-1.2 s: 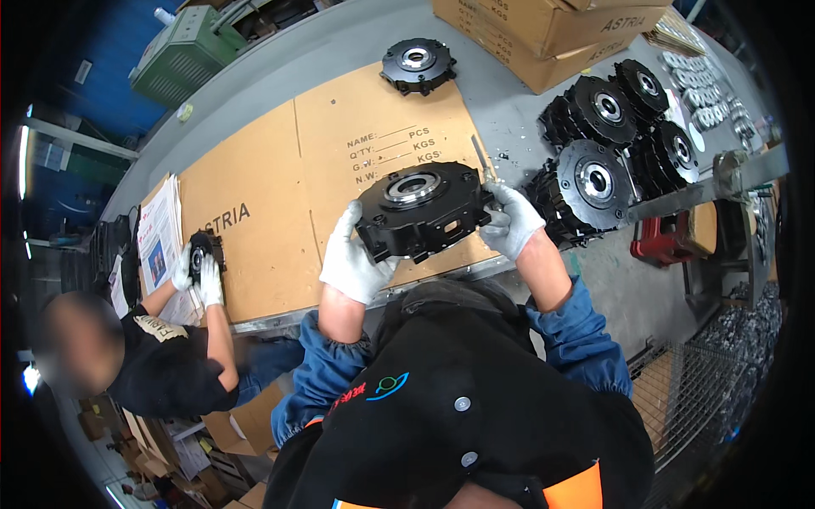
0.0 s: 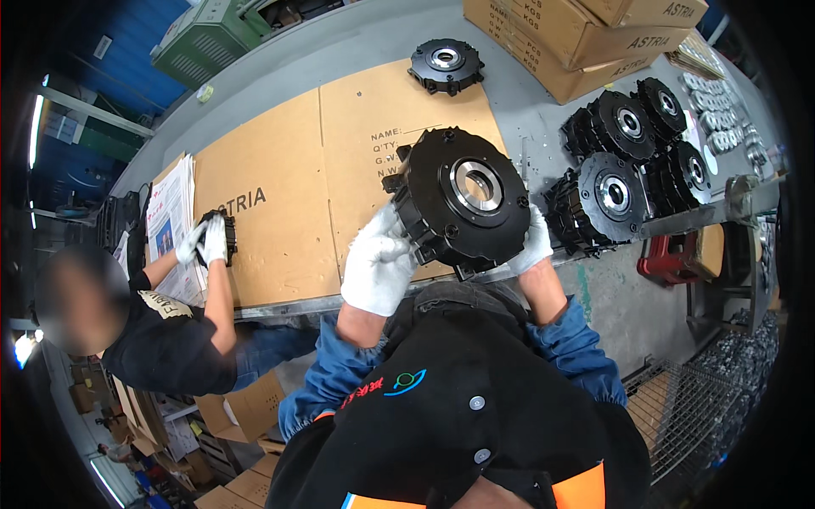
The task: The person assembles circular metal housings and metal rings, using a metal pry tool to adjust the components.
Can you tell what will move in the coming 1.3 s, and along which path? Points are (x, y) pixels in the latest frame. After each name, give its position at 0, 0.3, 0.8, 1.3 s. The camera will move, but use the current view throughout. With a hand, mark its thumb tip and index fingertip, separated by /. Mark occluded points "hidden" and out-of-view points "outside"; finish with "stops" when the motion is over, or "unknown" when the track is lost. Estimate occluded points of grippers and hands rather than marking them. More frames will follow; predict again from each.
black circular metal housing: (461, 201) (469, 204) (465, 197) (420, 183)
metal pry tool: (525, 165) (525, 165) (517, 176) (510, 186)
left hand: (396, 250)/(412, 195) (407, 250)/(412, 208) (465, 280)/(437, 192) (425, 238)/(405, 214)
right hand: (521, 203)/(504, 197) (536, 197)/(517, 188) (506, 204)/(483, 187) (518, 220)/(526, 185)

